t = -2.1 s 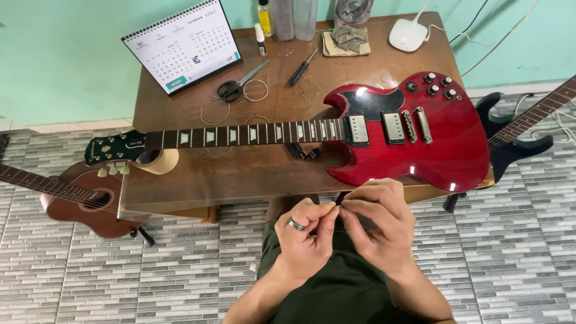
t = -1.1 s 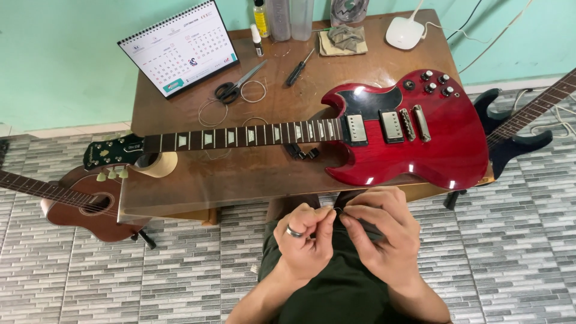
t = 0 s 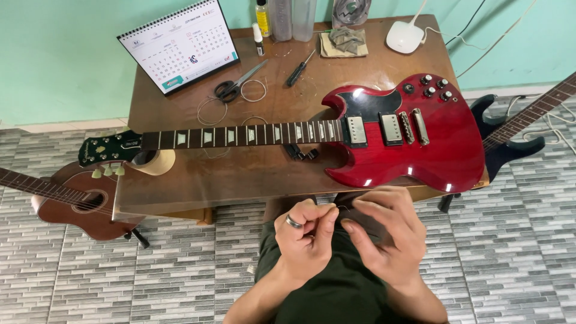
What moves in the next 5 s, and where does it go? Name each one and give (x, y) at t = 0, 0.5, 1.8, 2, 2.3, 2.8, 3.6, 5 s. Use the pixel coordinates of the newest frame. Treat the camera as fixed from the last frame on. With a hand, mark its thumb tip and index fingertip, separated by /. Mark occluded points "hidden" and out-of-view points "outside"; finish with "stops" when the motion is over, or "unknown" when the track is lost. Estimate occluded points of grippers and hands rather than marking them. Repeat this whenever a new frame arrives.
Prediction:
thin coiled guitar string: (342, 211) (349, 218) (345, 217) (346, 216) (345, 216) (345, 219) (345, 199) (343, 215)
left hand: (333, 213)/(330, 214) (342, 220)/(336, 221) (338, 217)/(334, 218) (339, 219)/(334, 218) (339, 220)/(335, 219) (338, 221)/(334, 221) (339, 203)/(344, 204) (334, 213)/(328, 216)
right hand: (345, 220)/(357, 205) (359, 219)/(357, 218) (352, 227)/(352, 218) (351, 222)/(354, 217) (348, 219)/(349, 217) (352, 223)/(351, 221) (350, 196)/(349, 192) (352, 219)/(365, 215)

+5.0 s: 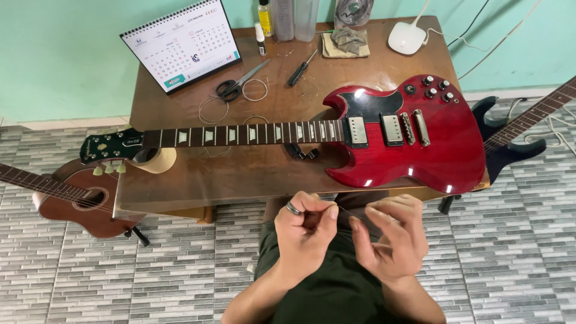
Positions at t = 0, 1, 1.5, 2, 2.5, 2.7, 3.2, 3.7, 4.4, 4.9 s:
thin coiled guitar string: (344, 212) (349, 209) (324, 189) (346, 194) (368, 196) (352, 172) (330, 182) (328, 181) (351, 207) (355, 205)
left hand: (335, 210)/(329, 214) (345, 213)/(336, 218) (309, 160)/(314, 160) (332, 175)/(323, 148) (352, 189)/(367, 204) (304, 158)/(320, 169) (310, 157)/(320, 142) (309, 160)/(317, 173) (347, 196)/(315, 153) (362, 189)/(362, 189)
right hand: (353, 217)/(367, 213) (355, 203)/(360, 202) (344, 202)/(330, 207) (365, 186)/(350, 191) (384, 181)/(372, 176) (381, 166)/(371, 165) (350, 181)/(332, 176) (341, 193)/(329, 178) (363, 183)/(352, 183) (359, 186)/(352, 180)

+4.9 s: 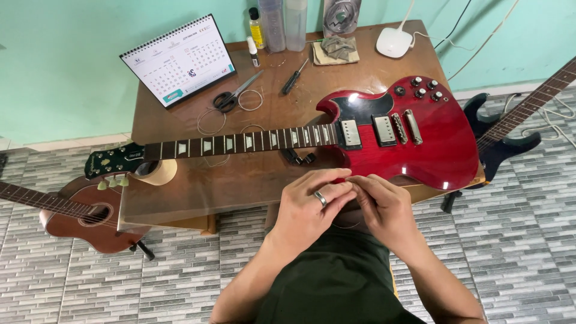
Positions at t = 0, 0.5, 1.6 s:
left hand: (352, 187)/(352, 186) (336, 187)/(337, 184) (338, 216)/(342, 189)
right hand: (350, 185)/(344, 180) (347, 189)/(342, 180) (351, 193)/(350, 195)

